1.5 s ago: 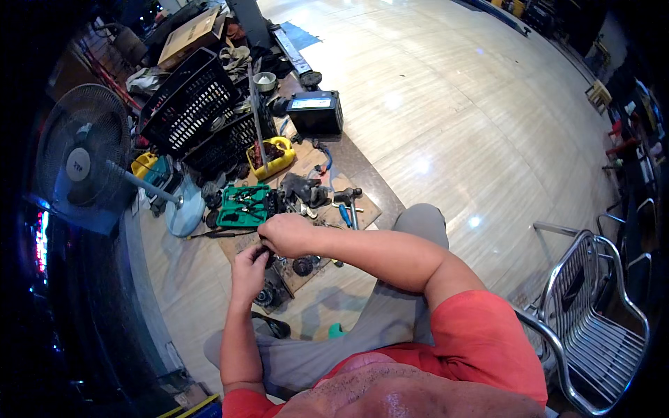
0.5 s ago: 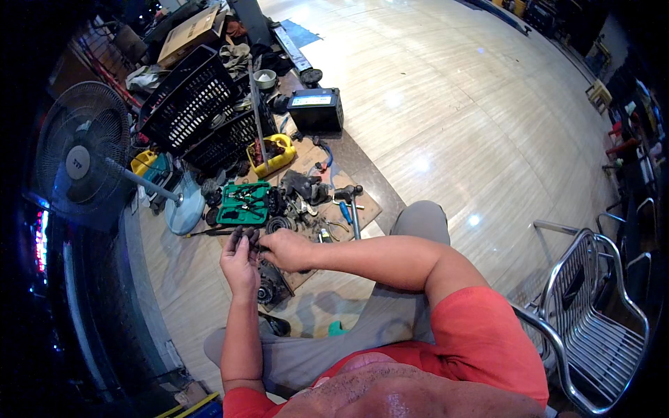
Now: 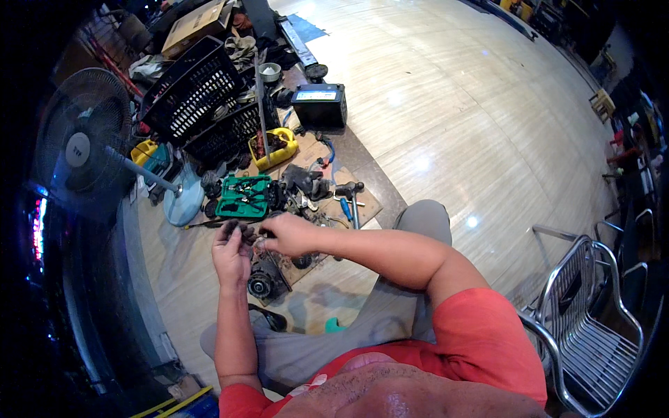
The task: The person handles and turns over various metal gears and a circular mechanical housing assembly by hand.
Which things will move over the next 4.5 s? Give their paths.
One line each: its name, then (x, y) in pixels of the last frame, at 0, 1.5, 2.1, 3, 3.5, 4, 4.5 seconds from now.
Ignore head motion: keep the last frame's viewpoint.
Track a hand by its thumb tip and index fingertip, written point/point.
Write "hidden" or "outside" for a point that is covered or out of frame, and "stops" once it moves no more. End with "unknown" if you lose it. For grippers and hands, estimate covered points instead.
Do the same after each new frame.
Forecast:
thin black rubber ring: (249, 237) (261, 230) stops
left hand: (237, 230)/(236, 221) (257, 238)/(262, 238) (259, 241)/(259, 239) (268, 239)/(268, 242) (270, 238)/(267, 224) (267, 235)/(270, 228) (266, 235)/(269, 230)
right hand: (262, 246)/(267, 234) (255, 222)/(257, 215) stops

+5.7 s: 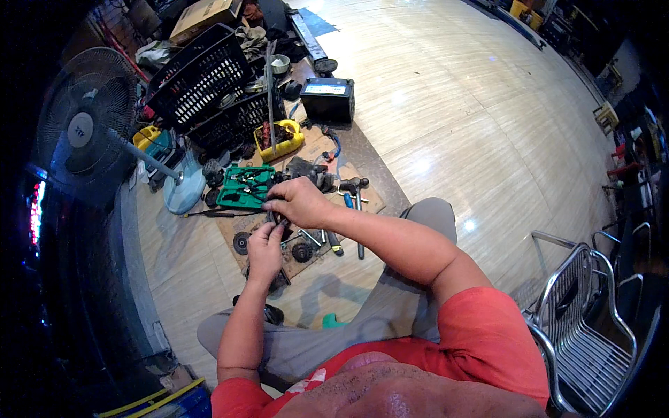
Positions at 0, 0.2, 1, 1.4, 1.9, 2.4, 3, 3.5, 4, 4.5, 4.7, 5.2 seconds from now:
thin black rubber ring: (275, 217) (274, 217) (275, 217) (273, 222) (271, 221) (271, 221) (269, 202) (261, 216) stops
left hand: (279, 227)/(281, 227) (277, 227)/(279, 226) (282, 227)/(283, 228) (277, 226)/(282, 222) (274, 228)/(276, 224) (276, 226)/(279, 223) (253, 206)/(259, 206) (244, 208)/(251, 207) (256, 212)/(262, 209) (255, 214)/(260, 211) (255, 213)/(259, 212) (254, 211)/(257, 206)
right hand: (266, 208)/(270, 203) (267, 207)/(272, 202) (266, 208)/(271, 204) (267, 220)/(270, 213) (264, 216)/(270, 216) (265, 216)/(271, 216) (272, 185)/(276, 197) (268, 218)/(270, 220) (267, 227)/(270, 228) (268, 228)/(269, 227) (266, 228)/(267, 225) (269, 225)/(274, 223)

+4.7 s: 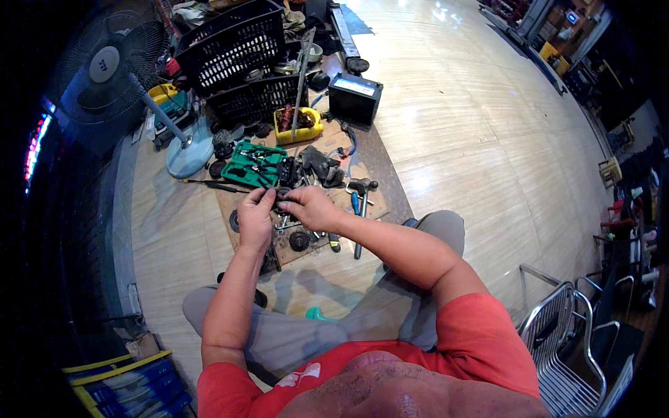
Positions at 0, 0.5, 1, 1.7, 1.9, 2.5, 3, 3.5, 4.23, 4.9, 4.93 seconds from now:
thin black rubber ring: (277, 199) (279, 196) (290, 211) (287, 211) (286, 210) (282, 207) (284, 207) (294, 213) (288, 204) stops
left hand: (272, 190)/(276, 190) (272, 188)/(274, 183) (284, 223)/(287, 214) (282, 221)/(282, 216) (281, 218)/(281, 213) (276, 212)/(276, 212) (276, 210)/(275, 210) (287, 221)/(287, 221) (283, 209)/(283, 206) stops
right hand: (281, 207)/(281, 205) (284, 205)/(289, 204) (302, 221)/(304, 216) (295, 221)/(300, 212) (294, 217)/(300, 210) (287, 211)/(295, 206) (291, 213)/(296, 207) (303, 220)/(306, 214) (294, 208)/(298, 206) stops

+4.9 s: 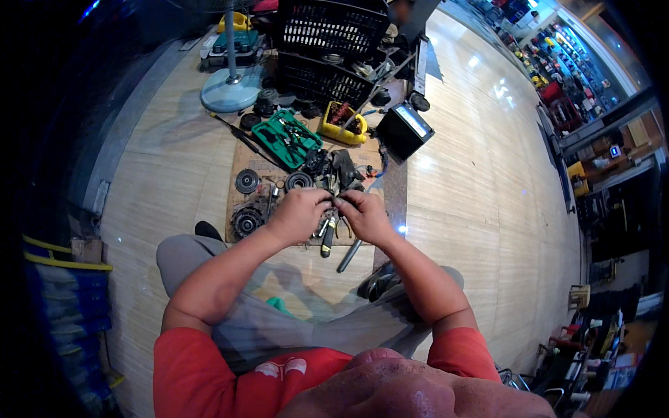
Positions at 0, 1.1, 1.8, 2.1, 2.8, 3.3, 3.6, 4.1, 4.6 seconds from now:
left hand: (326, 204)/(327, 200) (330, 213)/(330, 214) (330, 204)/(325, 202) (332, 201)/(338, 207) (335, 208)/(336, 208) (336, 208)/(338, 211) (333, 209)/(331, 210) (336, 204)/(340, 208) (334, 204)/(337, 208)
right hand: (336, 204)/(338, 206) (339, 208)/(344, 207) (337, 198)/(337, 200) (343, 196)/(342, 196) (341, 196)/(338, 200) (341, 196)/(340, 199) (340, 196)/(339, 198) (345, 195)/(344, 198) (345, 192)/(343, 199)

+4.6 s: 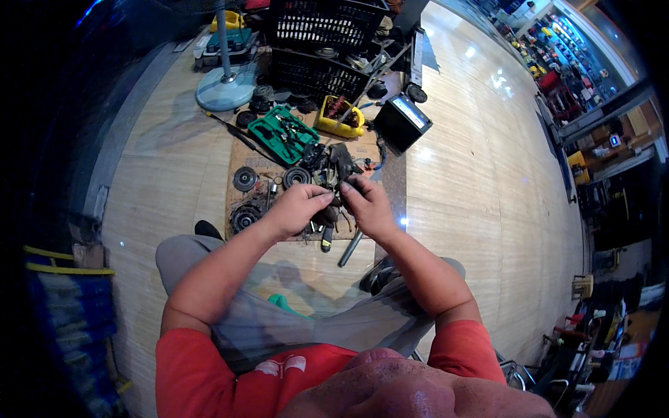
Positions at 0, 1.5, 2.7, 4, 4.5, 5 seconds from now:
right hand: (341, 186)/(340, 193) (337, 191)/(337, 191) (334, 191)/(333, 194) (341, 192)/(339, 197) (335, 194)/(334, 195) (334, 202)/(332, 209)

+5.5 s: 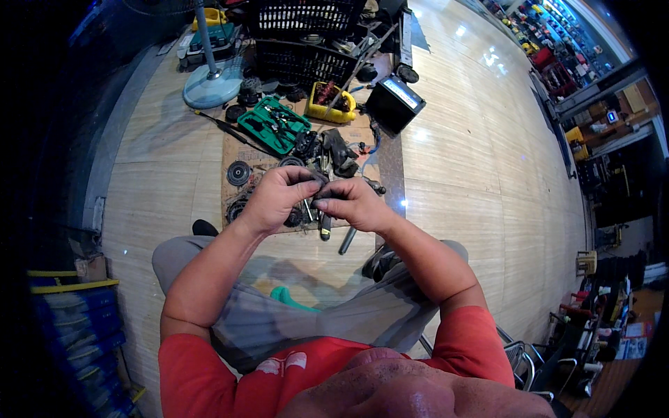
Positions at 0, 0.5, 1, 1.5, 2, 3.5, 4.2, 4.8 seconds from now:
left hand: (317, 183)/(324, 181) (321, 179)/(321, 176) (326, 188)/(334, 183) (323, 180)/(323, 180) (322, 182)/(323, 182) (312, 181)/(307, 181) (314, 182)/(310, 188) (314, 181)/(318, 181)

